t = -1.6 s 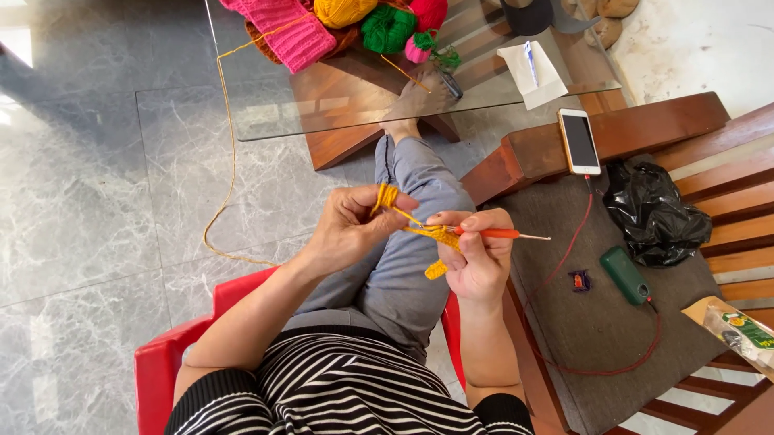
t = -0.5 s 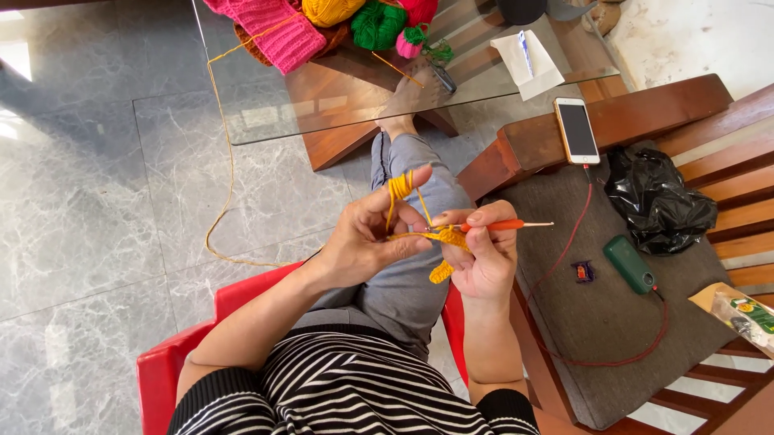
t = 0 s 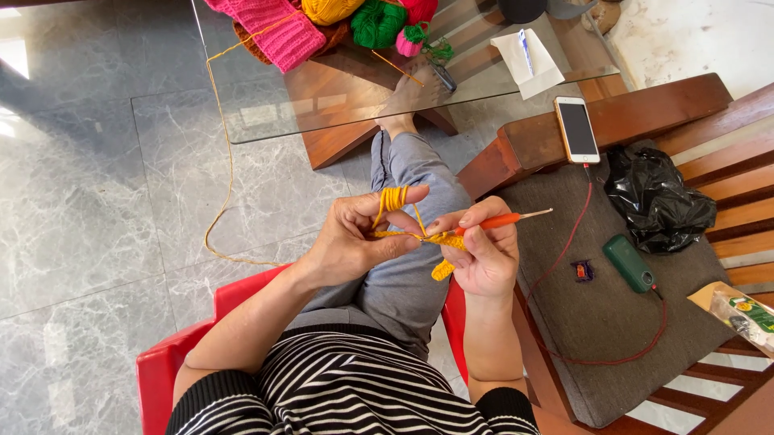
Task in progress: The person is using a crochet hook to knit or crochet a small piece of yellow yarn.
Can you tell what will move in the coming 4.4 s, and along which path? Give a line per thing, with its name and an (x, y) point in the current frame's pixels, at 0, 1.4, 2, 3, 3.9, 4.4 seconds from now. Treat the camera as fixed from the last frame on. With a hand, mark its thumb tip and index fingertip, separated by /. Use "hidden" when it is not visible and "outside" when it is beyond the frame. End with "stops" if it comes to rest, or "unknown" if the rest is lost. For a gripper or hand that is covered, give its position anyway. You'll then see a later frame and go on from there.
orange-handled crochet hook: (486, 224) (451, 273) (472, 264) (470, 244) (458, 255) (472, 277)
yellow crochet piece with working yarn: (451, 244) (423, 224) (429, 234) (432, 243) (431, 230) (433, 244)
left hand: (426, 247)/(430, 196) (416, 218)/(405, 174) (418, 225)/(409, 170) (432, 234)/(426, 194) (434, 222)/(421, 177) (430, 229)/(418, 197)
right hand: (471, 229)/(467, 223) (418, 233)/(424, 231) (442, 247)/(448, 241) (436, 238)/(441, 233) (441, 238)/(439, 233) (457, 264)/(457, 252)

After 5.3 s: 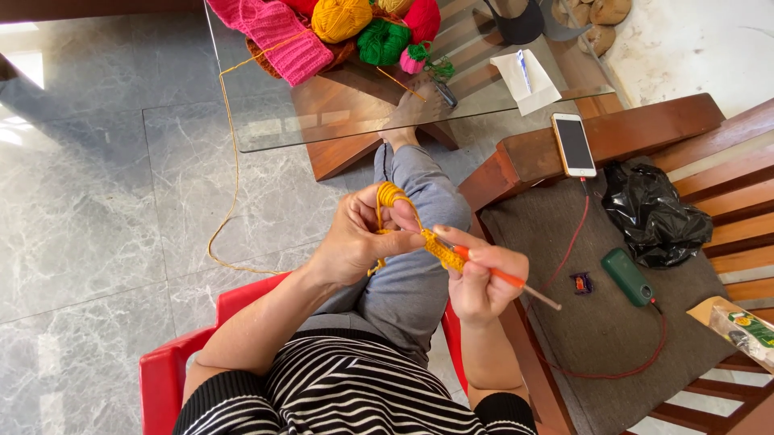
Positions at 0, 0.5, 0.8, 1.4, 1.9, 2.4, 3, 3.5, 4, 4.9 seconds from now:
orange-handled crochet hook: (492, 269) (484, 290) (498, 266) (488, 292) (486, 231) (476, 230) (479, 233) (480, 231) (485, 233) (501, 260)
yellow crochet piece with working yarn: (444, 253) (436, 257) (446, 263) (437, 266) (451, 255) (446, 239) (455, 243) (450, 252) (442, 259) (420, 268)
left hand: (431, 242)/(414, 214) (429, 240)/(412, 217) (428, 252)/(409, 232) (423, 250)/(409, 238) (435, 251)/(414, 232) (430, 237)/(421, 190) (445, 238)/(407, 139) (436, 233)/(432, 176) (428, 237)/(430, 191) (423, 242)/(426, 207)
right hand: (476, 260)/(481, 254) (460, 283)/(464, 273) (483, 264)/(477, 257) (455, 279)/(454, 274) (487, 231)/(478, 228) (477, 232)/(472, 226) (477, 235)/(474, 229) (480, 233)/(474, 226) (485, 236)/(482, 230) (482, 259)/(478, 256)

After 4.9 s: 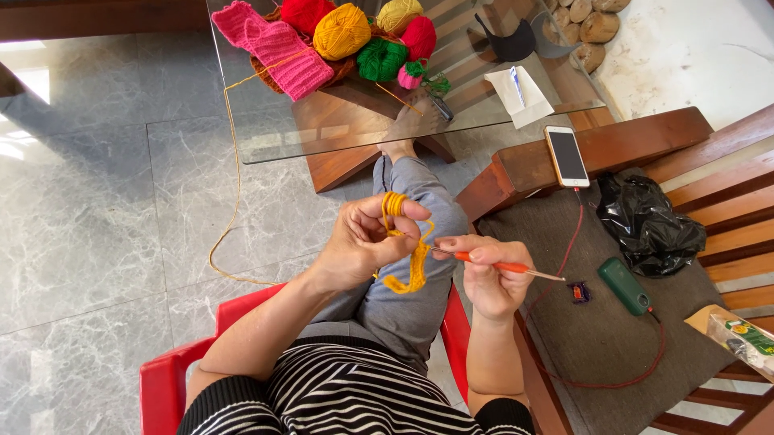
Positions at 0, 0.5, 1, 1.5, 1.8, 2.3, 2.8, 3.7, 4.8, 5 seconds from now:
orange-handled crochet hook: (496, 263) (496, 250) (491, 252) (467, 241) (472, 239) (454, 264) (461, 263) (474, 263) (483, 256) (487, 264)
yellow crochet piece with working yarn: (417, 272) (432, 270) (430, 273) (436, 247) (441, 246) (428, 235) (430, 236) (433, 254) (439, 260) (437, 263)
left hand: (420, 246)/(423, 212) (424, 247)/(424, 220) (428, 248)/(429, 226) (437, 246)/(423, 203) (428, 242)/(397, 165) (427, 238)/(392, 165) (433, 244)/(391, 161) (425, 249)/(408, 172) (425, 247)/(416, 182) (424, 251)/(419, 192)
right hand: (478, 262)/(474, 260) (488, 253)/(485, 248) (484, 257)/(483, 249) (467, 244)/(463, 237) (472, 238)/(470, 233) (433, 252)/(431, 249) (440, 253)/(440, 249) (459, 264)/(458, 258) (478, 257)/(477, 253) (482, 262)/(479, 260)

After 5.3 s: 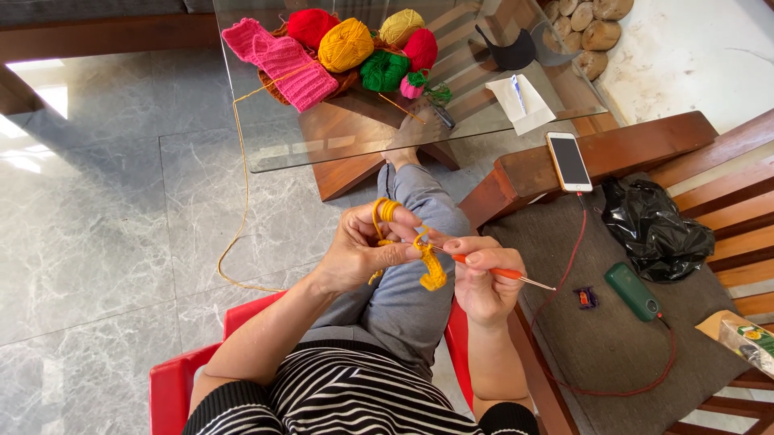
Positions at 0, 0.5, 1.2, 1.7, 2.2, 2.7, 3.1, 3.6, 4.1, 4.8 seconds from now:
orange-handled crochet hook: (491, 268) (491, 271) (484, 292) (495, 270) (494, 269) (499, 270) (490, 287) (462, 289) (487, 273) (482, 263)
yellow crochet piece with working yarn: (433, 267) (434, 274) (427, 262) (433, 279) (437, 279) (436, 272) (431, 255) (433, 259) (429, 258) (430, 251)
left hand: (426, 256)/(421, 218) (425, 259)/(419, 241) (422, 250)/(416, 233) (426, 256)/(424, 236) (421, 257)/(420, 239) (422, 258)/(424, 234) (429, 249)/(426, 244) (427, 239)/(422, 216) (421, 241)/(415, 218) (421, 230)/(390, 165)
right hand: (476, 267)/(475, 263) (478, 274)/(476, 269) (463, 288)/(462, 279) (486, 271)/(482, 266) (483, 271)/(481, 265) (490, 270)/(486, 266) (470, 279)/(468, 270) (440, 279)/(442, 274) (472, 267)/(467, 257) (470, 260)/(463, 248)

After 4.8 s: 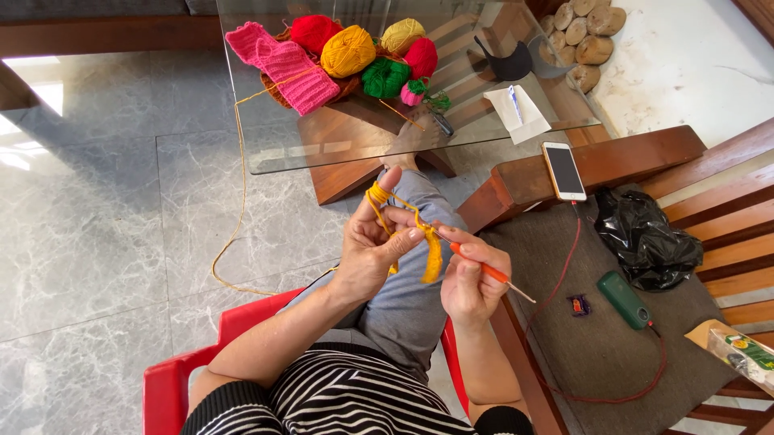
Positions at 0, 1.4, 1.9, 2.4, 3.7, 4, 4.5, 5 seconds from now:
orange-handled crochet hook: (484, 266) (468, 279) (469, 256) (488, 256) (473, 250) (472, 243) (473, 268) (437, 284)
yellow crochet piece with working yarn: (433, 254) (423, 245) (438, 243) (453, 251) (440, 259) (438, 262) (431, 258) (426, 237)
left hand: (424, 232)/(394, 168) (419, 226)/(406, 193) (431, 241)/(419, 197) (386, 214)/(367, 231) (425, 270)/(416, 183) (414, 263)/(417, 192) (411, 248)/(408, 193) (421, 237)/(408, 184)
right hand: (472, 263)/(464, 251) (444, 263)/(445, 258) (457, 249)/(452, 237) (477, 251)/(472, 242) (472, 251)/(460, 245) (475, 242)/(461, 241) (447, 260)/(445, 254) (421, 259)/(423, 251)

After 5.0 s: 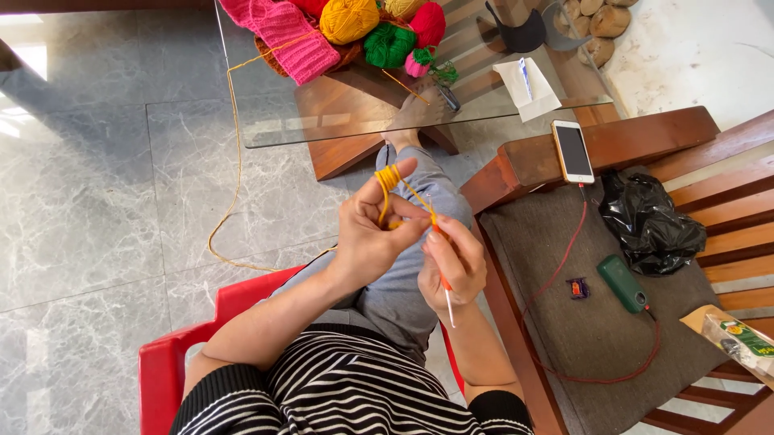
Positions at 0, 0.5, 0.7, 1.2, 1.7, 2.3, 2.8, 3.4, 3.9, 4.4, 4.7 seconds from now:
orange-handled crochet hook: (443, 272) (472, 274) (482, 275) (476, 245) (481, 248) (465, 269) (502, 264) (505, 254) (476, 234) (484, 242) (488, 242)
yellow crochet piece with working yarn: (433, 222) (434, 241) (439, 248) (439, 246) (449, 251) (445, 247) (444, 262) (435, 283) (442, 255) (474, 276) (472, 278)
left hand: (427, 222)/(415, 165) (422, 234)/(418, 170) (421, 235)/(420, 173) (436, 244)/(434, 196) (441, 240)/(439, 185) (446, 240)/(442, 180) (439, 240)/(436, 195) (438, 258)/(443, 226) (441, 248)/(442, 212) (418, 237)/(424, 157) (434, 279)/(415, 140)
right hand: (426, 245)/(429, 237) (452, 273)/(455, 260) (461, 270)/(464, 260) (464, 242)/(466, 237) (467, 244)/(470, 238) (445, 252)/(449, 256) (488, 257)/(483, 250) (500, 253)/(493, 251) (478, 235)/(472, 228) (488, 244)/(480, 236) (481, 247)/(477, 241)

